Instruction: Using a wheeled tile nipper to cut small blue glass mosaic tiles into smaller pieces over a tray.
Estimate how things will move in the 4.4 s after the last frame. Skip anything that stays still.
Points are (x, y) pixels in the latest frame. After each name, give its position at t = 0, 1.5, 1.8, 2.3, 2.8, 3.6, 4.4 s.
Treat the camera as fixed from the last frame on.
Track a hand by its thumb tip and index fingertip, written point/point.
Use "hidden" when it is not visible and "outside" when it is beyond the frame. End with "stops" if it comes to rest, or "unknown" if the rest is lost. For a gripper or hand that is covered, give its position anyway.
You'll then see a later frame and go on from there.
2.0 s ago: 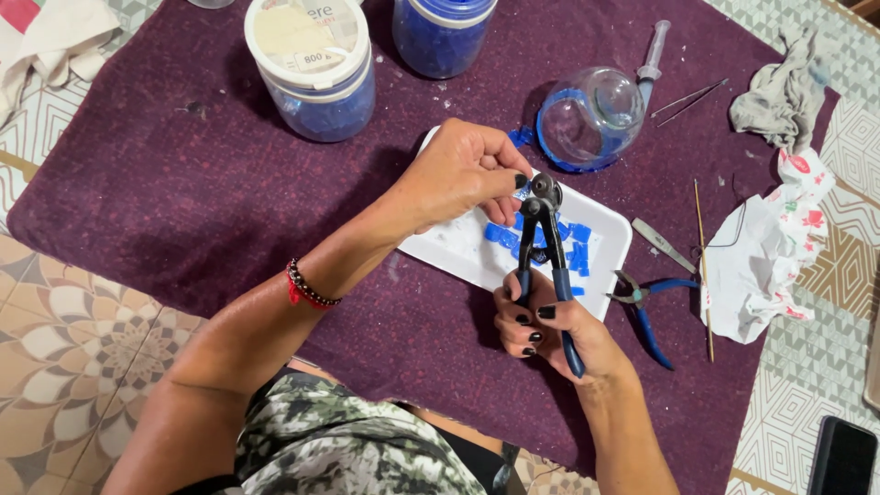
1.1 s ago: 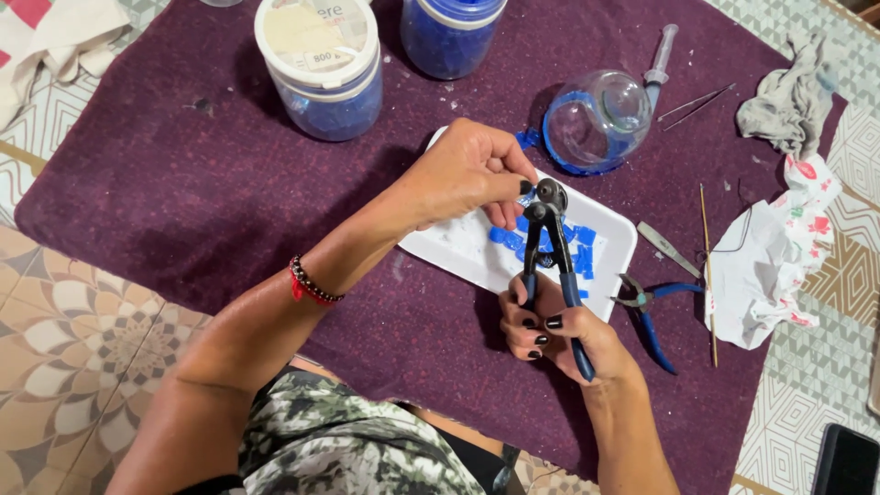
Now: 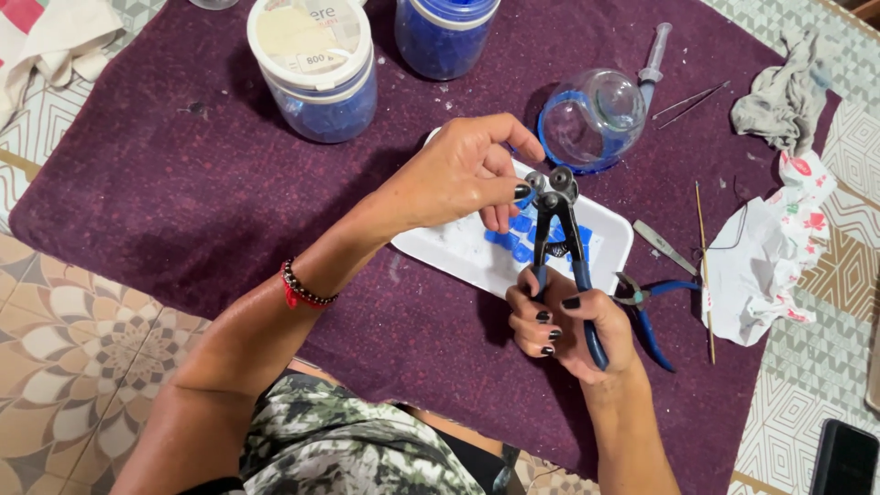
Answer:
small blue glass mosaic tile: (524, 199) (526, 193) (527, 194) (525, 190) (534, 173) (530, 184) (533, 186)
left hand: (520, 190)/(543, 158) (526, 185)/(537, 176) (530, 185)/(536, 174) (527, 179)/(536, 169) (528, 178)/(537, 159) (524, 193)/(535, 171) (524, 186)/(539, 174)
right hand: (566, 312)/(530, 287) (559, 336)/(516, 301) (558, 341)/(508, 300) (544, 319)/(523, 299) (563, 315)/(528, 285) (552, 328)/(519, 298) (560, 330)/(516, 298)

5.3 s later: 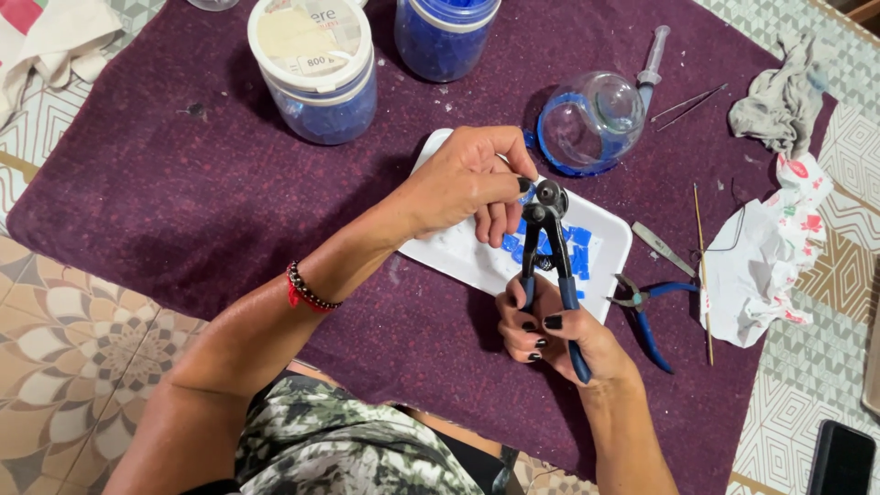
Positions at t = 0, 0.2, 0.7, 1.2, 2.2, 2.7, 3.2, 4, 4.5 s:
wheeled tile nipper with blue handles: (546, 245) (544, 245) (549, 246) (547, 247) (572, 235) (565, 235) (557, 242) (549, 244) (550, 247)
small blue glass mosaic tile: (531, 191) (530, 193) (531, 194) (529, 195) (540, 167) (536, 174) (540, 185) stops
left hand: (521, 190)/(539, 181) (519, 192)/(539, 181) (522, 191)/(540, 183) (522, 192)/(539, 183) (537, 174)/(539, 156) (533, 179)/(538, 166) (535, 186)/(547, 171) stops
right hand: (548, 332)/(516, 302) (543, 333)/(514, 302) (552, 336)/(515, 301) (552, 342)/(509, 301) (581, 317)/(539, 289) (568, 322)/(530, 285) (562, 337)/(519, 296) (545, 329)/(521, 303) (555, 336)/(510, 298)

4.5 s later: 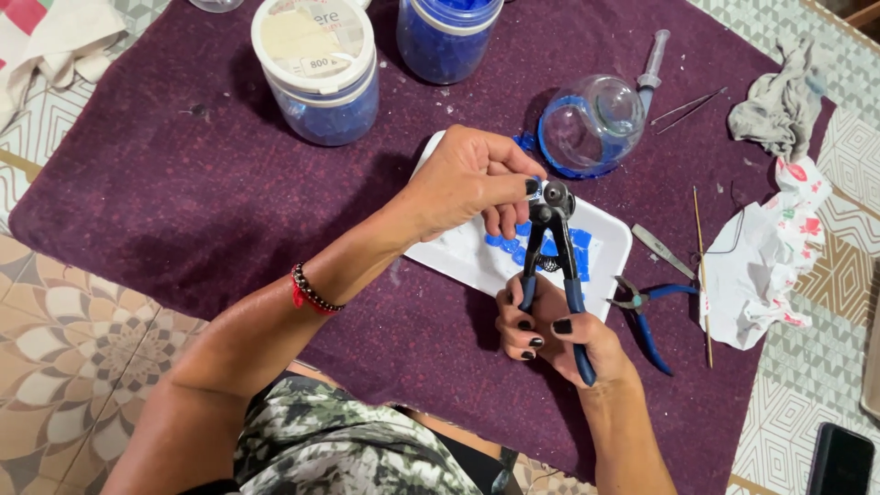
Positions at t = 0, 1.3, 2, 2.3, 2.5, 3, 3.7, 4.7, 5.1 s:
right hand: (554, 337)/(510, 299) (551, 334)/(512, 297) (557, 326)/(521, 294) (553, 338)/(510, 299) (554, 340)/(509, 300) (546, 336)/(514, 301) (539, 325)/(516, 303) (555, 328)/(518, 290) (545, 334)/(509, 297)

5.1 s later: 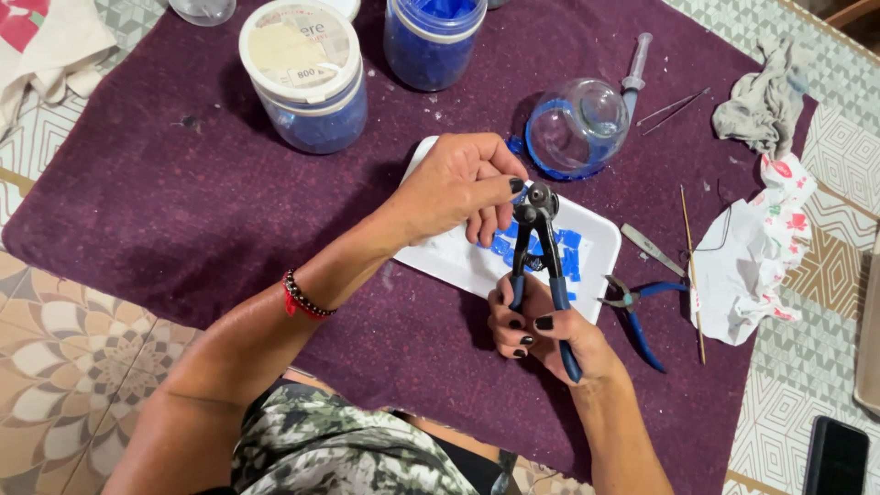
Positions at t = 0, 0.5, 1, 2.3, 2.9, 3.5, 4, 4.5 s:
wheeled tile nipper with blue handles: (536, 246) (537, 244) (536, 246) (536, 246) (537, 245) (537, 243) (555, 236) (552, 236)
left hand: (519, 187)/(524, 180) (517, 186)/(525, 179) (518, 191)/(528, 183) (516, 190)/(530, 175) (518, 187)/(530, 174) (518, 186)/(529, 174) (502, 176)/(532, 169) (495, 176)/(518, 173)
right hand: (536, 334)/(501, 299) (532, 324)/(509, 300) (532, 328)/(508, 300) (539, 332)/(502, 299) (536, 330)/(504, 299) (524, 319)/(509, 299) (556, 309)/(527, 287) (553, 308)/(521, 283)

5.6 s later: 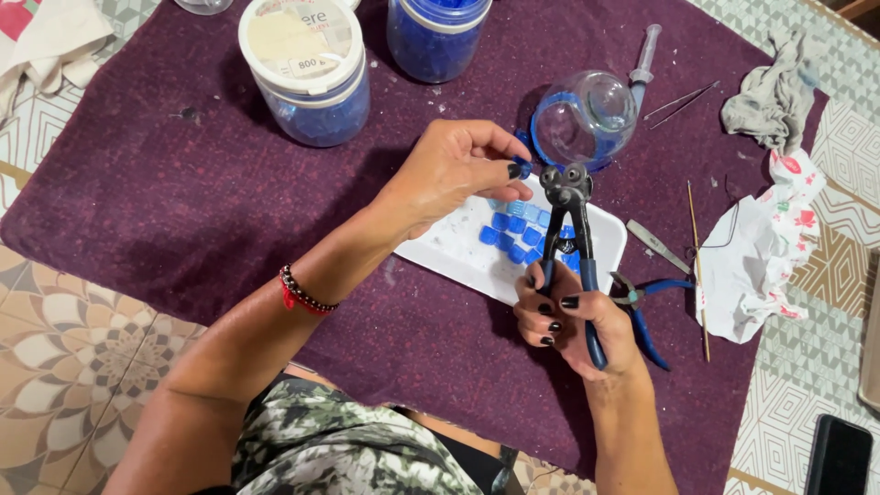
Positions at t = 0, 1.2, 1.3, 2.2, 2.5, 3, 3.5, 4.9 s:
wheeled tile nipper with blue handles: (568, 231) (542, 240) stops
small blue glass mosaic tile: (523, 168) (524, 189) stops
left hand: (518, 172)/(532, 149) (521, 191)/(535, 177) (520, 189)/(533, 175) (517, 187)/(531, 176) (522, 187)/(537, 174) stops
right hand: (565, 313)/(535, 281) (534, 318)/(518, 296) (535, 316)/(519, 298) (533, 311)/(520, 298) (547, 325)/(512, 296) (536, 318)/(512, 296) (551, 328)/(508, 295) (543, 338)/(506, 302)

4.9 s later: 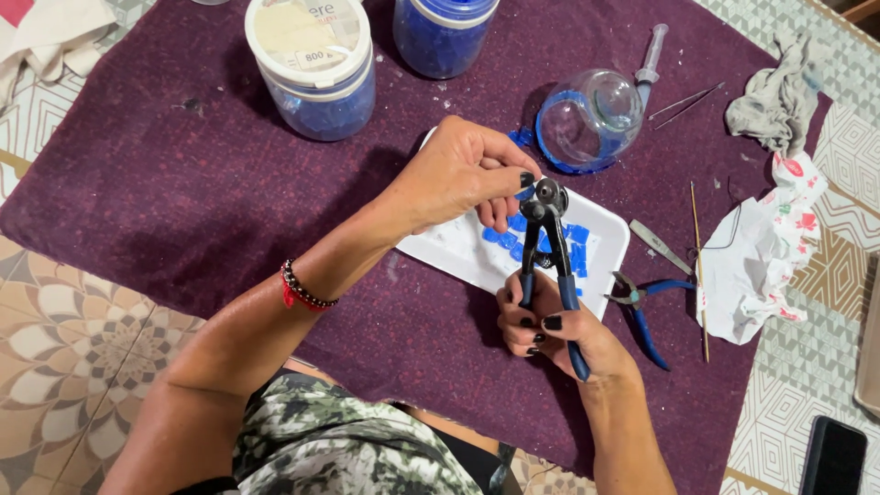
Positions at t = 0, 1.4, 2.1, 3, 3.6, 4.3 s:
wheeled tile nipper with blue handles: (545, 243) (550, 236) (543, 242) (541, 242) (551, 236) (609, 222)
left hand: (528, 183)/(545, 171) (519, 183)/(538, 172) (525, 185)/(536, 179) (522, 184)/(534, 178) (531, 180)/(544, 172) (500, 201)/(531, 186)
right hand: (544, 336)/(507, 300) (553, 311)/(514, 286) (545, 324)/(507, 294) (540, 322)/(505, 296) (547, 307)/(517, 289) (597, 299)/(561, 268)

